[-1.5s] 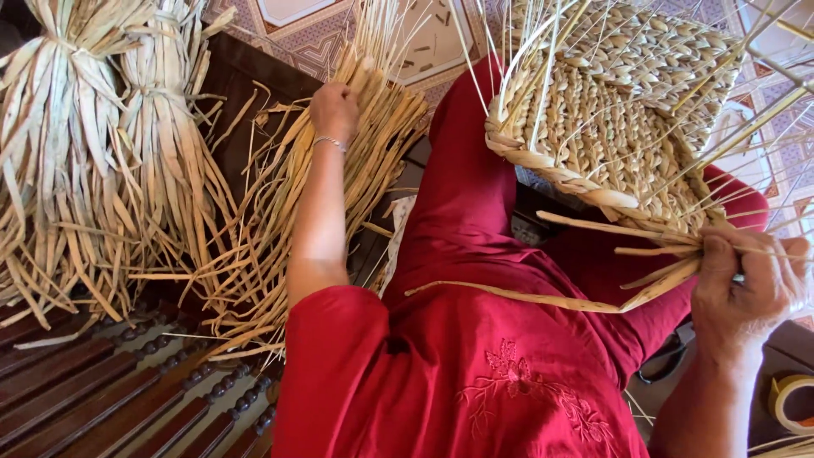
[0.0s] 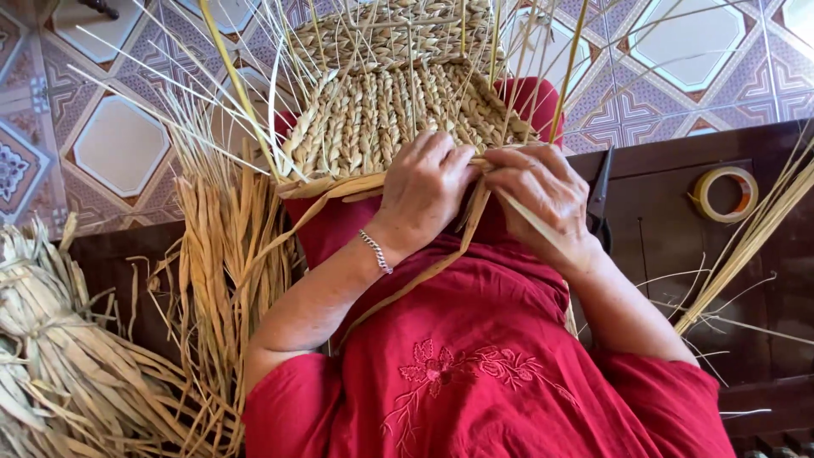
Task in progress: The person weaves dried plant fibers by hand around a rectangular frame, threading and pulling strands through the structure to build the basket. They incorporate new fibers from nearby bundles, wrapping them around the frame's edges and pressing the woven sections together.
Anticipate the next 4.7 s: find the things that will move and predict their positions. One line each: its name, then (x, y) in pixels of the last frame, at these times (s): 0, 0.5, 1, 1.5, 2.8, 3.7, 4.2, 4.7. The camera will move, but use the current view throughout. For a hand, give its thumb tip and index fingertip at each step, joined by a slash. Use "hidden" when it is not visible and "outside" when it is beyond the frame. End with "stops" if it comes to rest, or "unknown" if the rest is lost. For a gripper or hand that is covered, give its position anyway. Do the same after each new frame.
woven rectangular basket: (402, 102) (394, 101) (397, 104) (403, 99) (337, 112) (334, 105) (376, 106) (379, 109)
long tan fiber strand: (435, 267) (432, 266) (335, 199) (308, 257) (330, 221) (326, 218) (314, 247) (320, 248)
tan fiber strand: (350, 188) (350, 192) (444, 184) (455, 190) (361, 243) (342, 247) (433, 216) (429, 219)
greenish-tan fiber strand: hidden hidden hidden hidden hidden (119, 193) (323, 208) (319, 211)
left hand: (478, 166)/(470, 152) (474, 216)/(485, 190) (440, 163)/(446, 134) (446, 165)/(445, 163) (185, 209)/(183, 210) (134, 212)/(126, 211) (432, 179)/(434, 171) (418, 240)/(404, 212)
right hand: (489, 178)/(495, 175) (484, 151)/(473, 143) (474, 167)/(478, 154) (485, 157)/(481, 145) (439, 157)/(433, 153) (442, 152)/(444, 152) (450, 191)/(455, 189) (454, 157)/(440, 145)

